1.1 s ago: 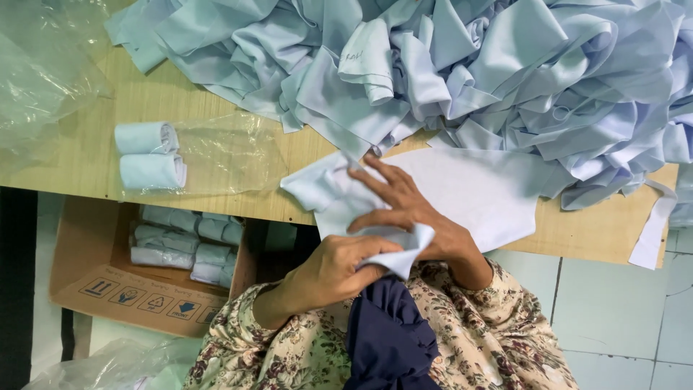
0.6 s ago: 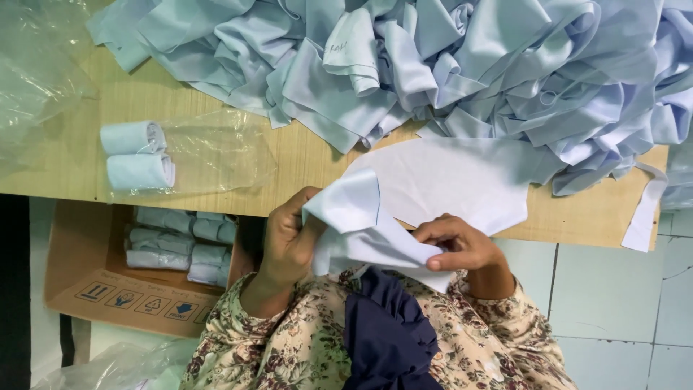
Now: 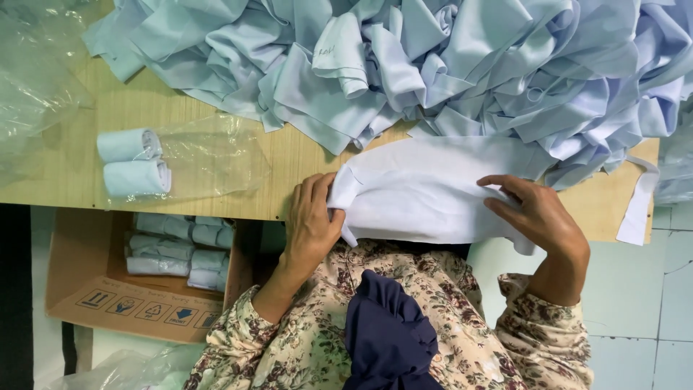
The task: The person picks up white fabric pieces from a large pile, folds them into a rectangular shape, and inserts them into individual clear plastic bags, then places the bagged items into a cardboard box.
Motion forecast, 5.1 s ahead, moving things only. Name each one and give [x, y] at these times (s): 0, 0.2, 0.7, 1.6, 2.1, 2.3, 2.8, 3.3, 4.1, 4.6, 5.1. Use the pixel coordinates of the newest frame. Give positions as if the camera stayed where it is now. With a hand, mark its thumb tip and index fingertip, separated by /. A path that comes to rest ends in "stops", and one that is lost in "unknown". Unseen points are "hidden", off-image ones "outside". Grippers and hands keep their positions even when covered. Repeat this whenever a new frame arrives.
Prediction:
long tapered white fabric piece: [422, 206] [420, 205] [406, 205] [411, 189] [424, 201] [421, 199] [422, 199] [424, 197] [410, 197] [413, 196] [406, 194]
left hand: [337, 206]/[332, 176] [356, 190]/[329, 167] [329, 177]/[331, 165] [320, 151]/[310, 146] [315, 148]/[306, 145] [315, 145]/[307, 145] [318, 152]/[302, 125] [370, 217]/[367, 191] [378, 202]/[392, 187] [396, 200]/[412, 185] [361, 212]/[375, 201]
right hand: [489, 203]/[481, 187] [486, 200]/[478, 181] [474, 205]/[468, 181] [500, 189]/[497, 168] [547, 215]/[536, 187] [566, 210]/[561, 185] [573, 236]/[585, 214] [585, 227]/[589, 217] [467, 226]/[445, 219] [500, 209]/[506, 191] [495, 209]/[512, 184]

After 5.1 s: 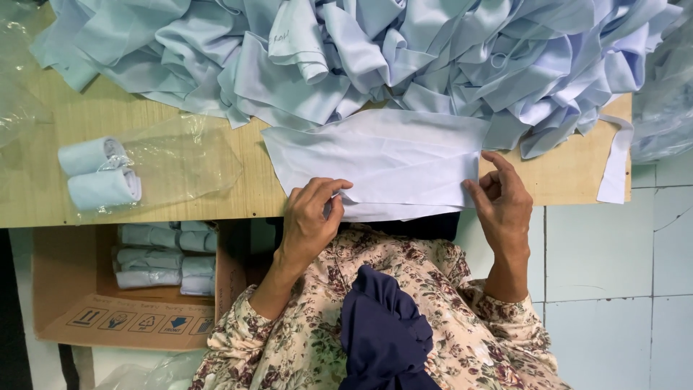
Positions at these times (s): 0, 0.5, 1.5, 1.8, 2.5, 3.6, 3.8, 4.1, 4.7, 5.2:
long tapered white fabric piece: [381, 177] [383, 177] [390, 177] [388, 177] [390, 188] [388, 190] [389, 186] [389, 187] [390, 174] [389, 174]
curved white fabric panel: [412, 125] [412, 125] [394, 123] [394, 126] [393, 168] [388, 169] [389, 168] [389, 167] [389, 161] [389, 160]
left hand: [337, 199]/[349, 186] [350, 222]/[357, 215] [325, 145]/[312, 122] [318, 149]/[313, 139] [311, 183]/[313, 177] [341, 212]/[347, 209] [340, 207]/[343, 203] [341, 210]/[343, 205] [336, 195]/[334, 190] [337, 186]/[333, 180]
right hand: [473, 182]/[487, 155] [487, 186]/[494, 161] [466, 127]/[465, 107] [472, 133]/[471, 128] [476, 171]/[469, 167] [459, 208]/[455, 200] [463, 203]/[459, 197] [462, 202]/[458, 194] [467, 178]/[464, 173] [479, 168]/[476, 158]

